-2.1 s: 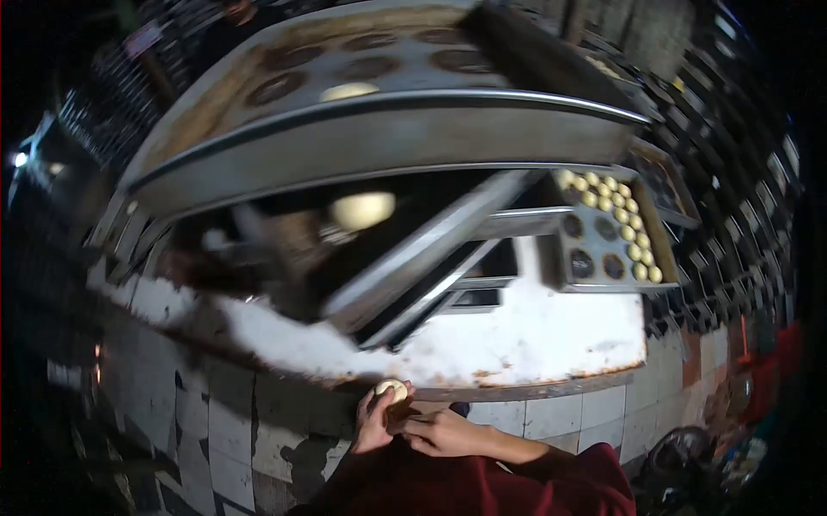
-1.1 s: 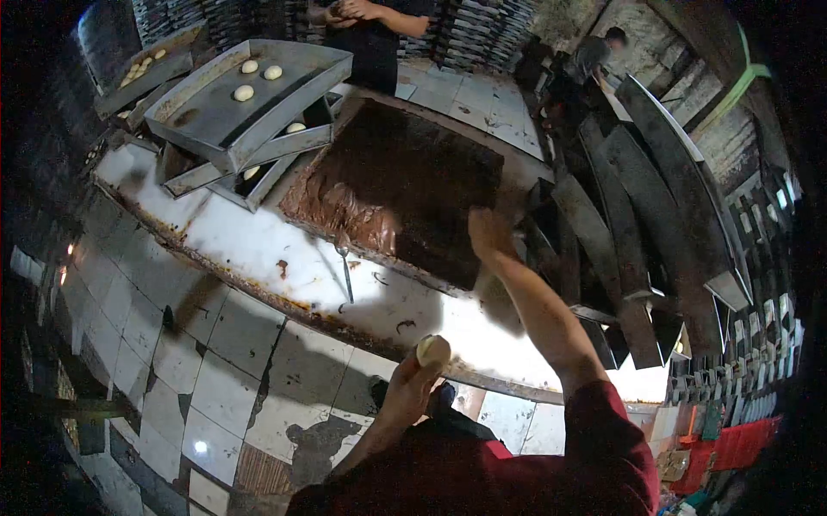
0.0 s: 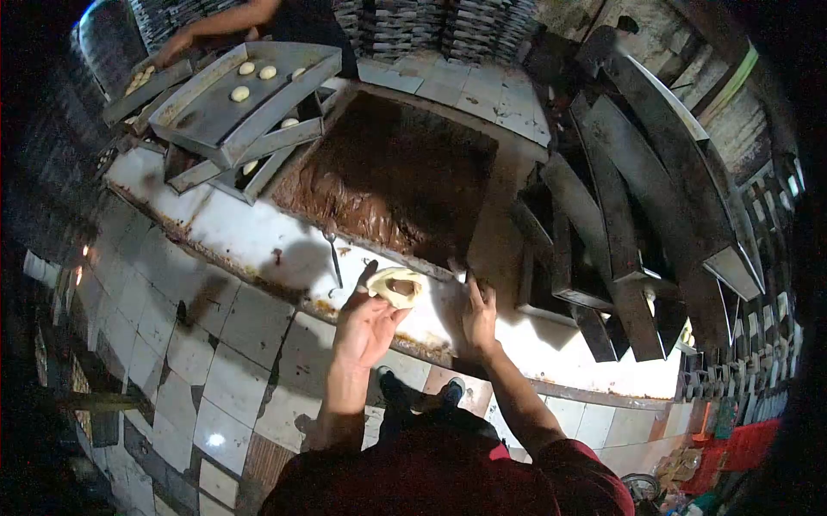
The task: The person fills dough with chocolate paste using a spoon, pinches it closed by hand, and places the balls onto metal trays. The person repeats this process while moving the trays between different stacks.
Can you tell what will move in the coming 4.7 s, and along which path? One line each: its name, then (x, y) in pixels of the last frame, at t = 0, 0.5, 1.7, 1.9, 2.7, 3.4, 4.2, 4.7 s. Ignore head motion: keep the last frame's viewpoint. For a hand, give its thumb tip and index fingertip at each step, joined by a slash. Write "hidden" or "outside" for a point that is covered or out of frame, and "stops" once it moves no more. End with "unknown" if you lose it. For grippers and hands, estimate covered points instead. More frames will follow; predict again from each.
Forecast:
pale dough ball: (395, 286) (493, 374) (554, 438) (576, 427) (652, 394) (768, 357) (739, 253) (739, 253)
left hand: (385, 298)/(391, 269) (484, 359)/(492, 344) (562, 450)/(568, 435) (587, 428)/(591, 415) (662, 390)/(663, 384) (625, 379)/(622, 387) (642, 374)/(639, 383) (636, 383)/(634, 387)
right hand: (473, 306)/(470, 278) (516, 371)/(515, 362) (572, 447)/(578, 437) (590, 442)/(594, 433) (667, 386)/(671, 378) (771, 349)/(773, 332) (776, 248)/(767, 243) (688, 334)/(690, 333)

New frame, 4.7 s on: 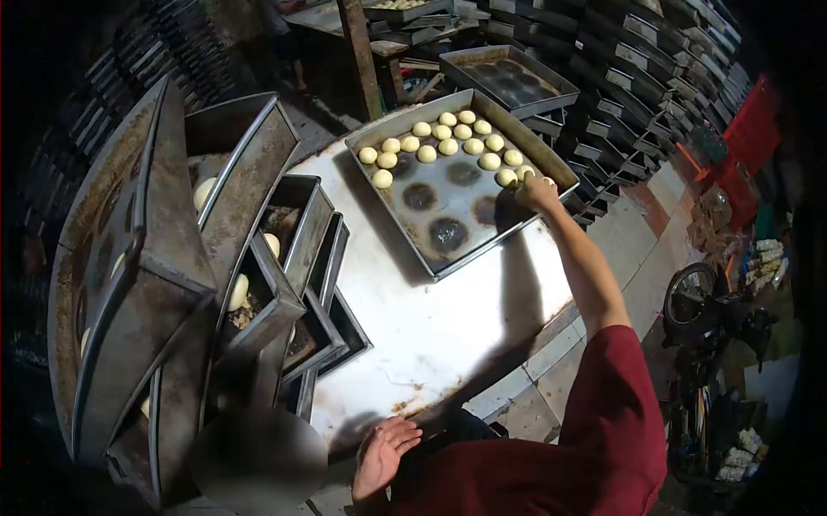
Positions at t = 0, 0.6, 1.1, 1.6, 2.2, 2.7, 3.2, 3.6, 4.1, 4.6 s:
pale dough ball: (527, 178) (330, 403) (218, 506) (171, 489) (160, 476) (151, 483) (201, 502) outside outside outside
metal spoon: hidden hidden (207, 427) (185, 429) (159, 430) (198, 429) (218, 420) stops
left hand: (377, 428)/(401, 420) (335, 470)/(335, 459) (240, 499)/(236, 488) (187, 485)/(187, 473) (165, 473)/(163, 463) (152, 488)/(149, 478) (207, 497)/(201, 481) (225, 515)/(216, 500) outside outside
right hand: (526, 189)/(532, 181) (317, 502)/(312, 495) (212, 443)/(204, 435) (155, 398)/(157, 393) (147, 451)/(149, 445) (198, 448)/(180, 446) (193, 483)/(203, 487) (223, 515)/(219, 507) outside outside

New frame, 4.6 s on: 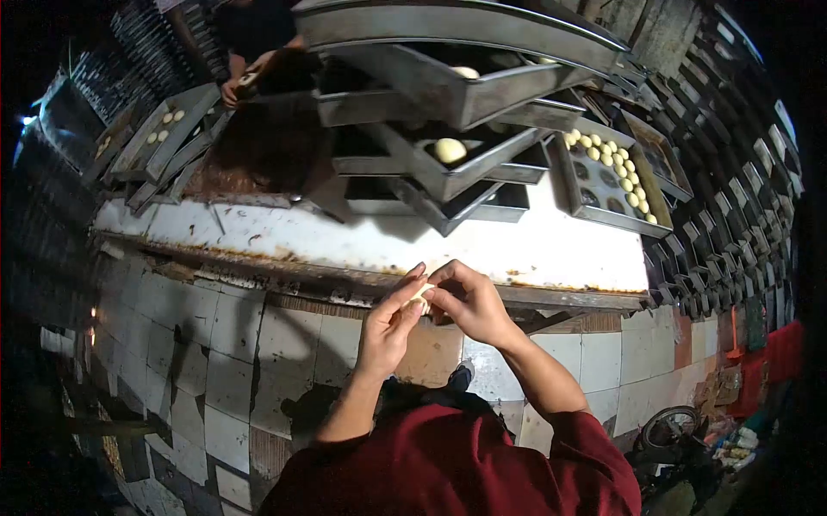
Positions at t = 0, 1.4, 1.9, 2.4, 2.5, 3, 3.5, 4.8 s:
pale dough ball: (421, 297) hidden hidden (390, 13) (390, 13) (390, 13) (390, 13) hidden
pale dough ball: hidden hidden hidden hidden hidden (645, 206) (516, 272) (238, 228)
left hand: (420, 303)/(428, 289) (478, 268)/(489, 287) (454, 266)/(470, 278) (496, 272)/(505, 281) (513, 267)/(519, 271) (560, 270)/(559, 278) (509, 256)/(519, 263) (232, 230)/(241, 223)
right hand: (429, 295)/(433, 290) (553, 224)/(545, 226) outside outside (631, 9)/outside (629, 197)/(630, 192) (532, 300)/(532, 285) (274, 146)/(279, 145)

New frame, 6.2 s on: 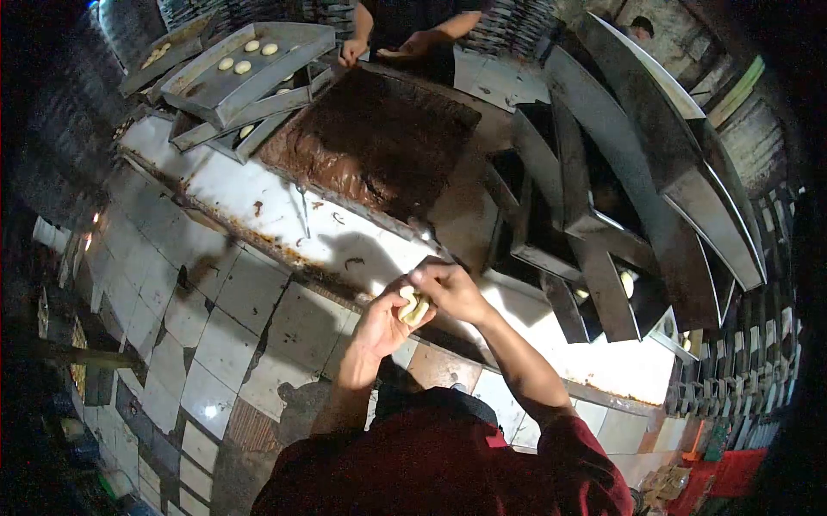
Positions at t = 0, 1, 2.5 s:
pale dough ball: (412, 306) (514, 426) (616, 398)
left hand: (403, 297)/(414, 277) (516, 424)/(517, 403) (609, 390)/(612, 381)
right hand: (411, 279)/(409, 285) (526, 433)/(527, 424) (625, 400)/(630, 395)

